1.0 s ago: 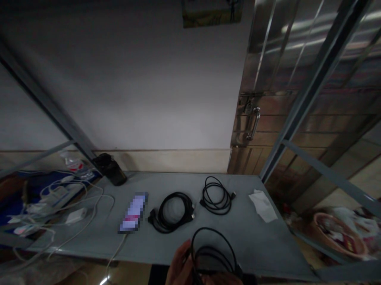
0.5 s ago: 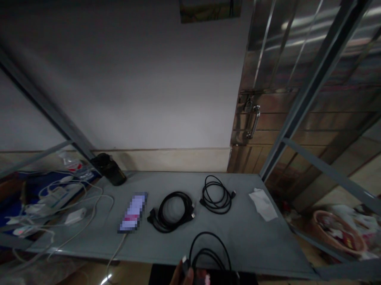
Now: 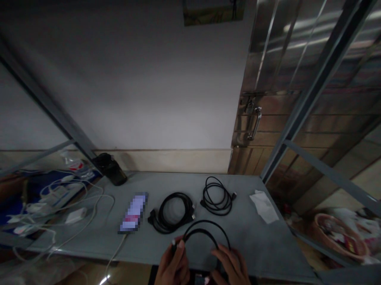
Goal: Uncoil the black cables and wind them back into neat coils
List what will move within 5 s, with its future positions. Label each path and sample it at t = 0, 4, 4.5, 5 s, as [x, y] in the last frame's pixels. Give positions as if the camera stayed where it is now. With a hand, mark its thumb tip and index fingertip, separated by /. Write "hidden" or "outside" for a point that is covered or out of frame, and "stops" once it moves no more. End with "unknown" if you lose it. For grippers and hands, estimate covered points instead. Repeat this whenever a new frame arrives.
black cable: [205, 241] [175, 203] stops
black cable: [217, 196] [226, 237] [204, 250] [203, 234]
left hand: [182, 243]/[185, 241] [146, 244]/[146, 238] [191, 254]/[187, 238] [186, 234]/[188, 225]

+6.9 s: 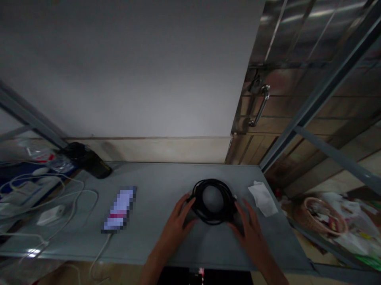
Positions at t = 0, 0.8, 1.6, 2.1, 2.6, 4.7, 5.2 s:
black cable: [213, 201] [214, 200] [214, 200] [214, 200] [213, 199] [214, 252] [216, 258]
left hand: [191, 217]/[194, 200] [148, 228]/[147, 221] [146, 229]/[148, 224] [146, 229]/[147, 224] [146, 229]/[146, 225] outside outside
right hand: [233, 222]/[236, 205] [254, 236]/[260, 223] [228, 222]/[224, 209] [228, 222]/[224, 209] [211, 216]/[205, 207] unknown

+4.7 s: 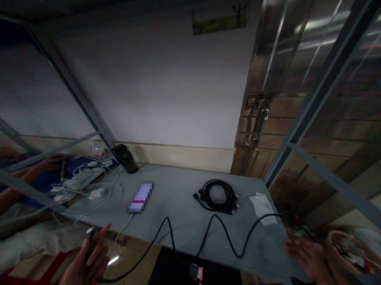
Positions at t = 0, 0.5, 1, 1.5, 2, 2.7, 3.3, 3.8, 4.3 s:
black cable: [218, 196] [218, 196] [218, 196] [218, 196] [218, 196] [215, 195] [214, 195] [218, 177] [182, 210]
black cable: [210, 234] [211, 239] [212, 240] [186, 233] [181, 216] [172, 202] [167, 206] stops
left hand: [101, 234]/[113, 228] [89, 237]/[102, 228] [128, 234]/[136, 228] [171, 230]/[178, 231] [177, 211]/[172, 212] [166, 195]/[163, 187] [169, 199]/[169, 193] [170, 200]/[170, 195] [179, 222]/[185, 210]

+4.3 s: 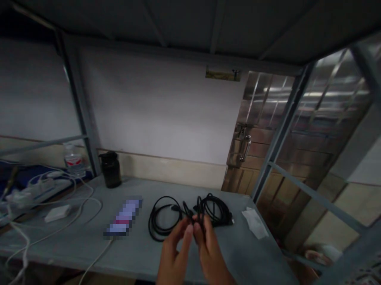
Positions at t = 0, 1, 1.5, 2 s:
black cable: [194, 214] [210, 250] [208, 265] [185, 257]
left hand: [190, 229]/[191, 221] [47, 256]/[63, 249] [141, 272]/[147, 262] [167, 250]/[170, 258]

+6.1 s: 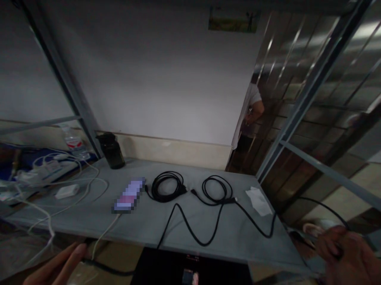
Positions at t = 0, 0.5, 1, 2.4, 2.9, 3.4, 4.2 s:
black cable: [205, 216] [204, 212] [185, 221] [167, 184] stops

